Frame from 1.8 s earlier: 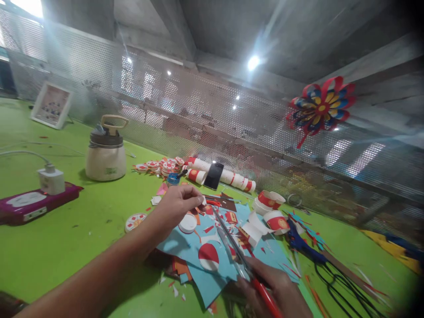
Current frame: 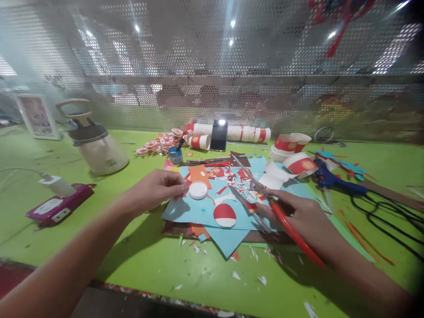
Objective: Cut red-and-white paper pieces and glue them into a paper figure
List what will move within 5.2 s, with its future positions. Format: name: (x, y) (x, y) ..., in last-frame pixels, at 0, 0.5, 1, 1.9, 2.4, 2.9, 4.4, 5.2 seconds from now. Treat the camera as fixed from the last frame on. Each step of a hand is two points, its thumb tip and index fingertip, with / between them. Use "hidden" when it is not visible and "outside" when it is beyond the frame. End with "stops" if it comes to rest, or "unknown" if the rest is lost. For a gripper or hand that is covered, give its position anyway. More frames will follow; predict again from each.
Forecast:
red-and-yellow handled scissors: (263, 193) (263, 192) (262, 192) (288, 183) (296, 187) (298, 181) (285, 195) (285, 194)
small red-and-white paper piece: (188, 185) (198, 190) hidden hidden hidden hidden hidden hidden
left hand: (190, 189)/(183, 196) (199, 186)/(192, 193) (194, 181)/(192, 185) (215, 183)/(218, 185) (179, 159)/(178, 168) (200, 175)/(200, 176) (219, 176)/(220, 181) (225, 177)/(220, 183)
right hand: (262, 205)/(261, 195) (260, 204)/(259, 197) (259, 205)/(259, 197) (280, 193)/(275, 177) (287, 190)/(292, 207) (288, 189)/(288, 198) (275, 203)/(281, 215) (278, 205)/(286, 219)

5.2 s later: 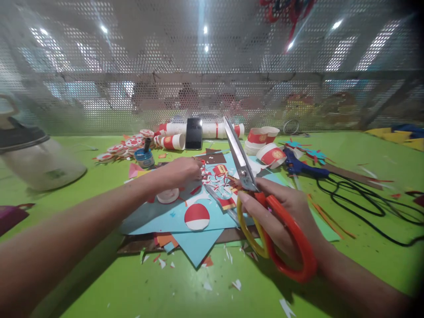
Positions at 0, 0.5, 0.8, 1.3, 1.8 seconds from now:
red-and-yellow handled scissors: (249, 184) (251, 182) (251, 184) (244, 155) (217, 168)
left hand: (198, 176)/(193, 183) (196, 170)/(197, 175) (186, 152)/(189, 153) (179, 157)/(185, 158) (201, 208)/(212, 209)
right hand: (243, 197)/(253, 211) (243, 196)/(249, 206) (242, 194)/(252, 213) (228, 178)/(240, 184) (207, 195)/(200, 198)

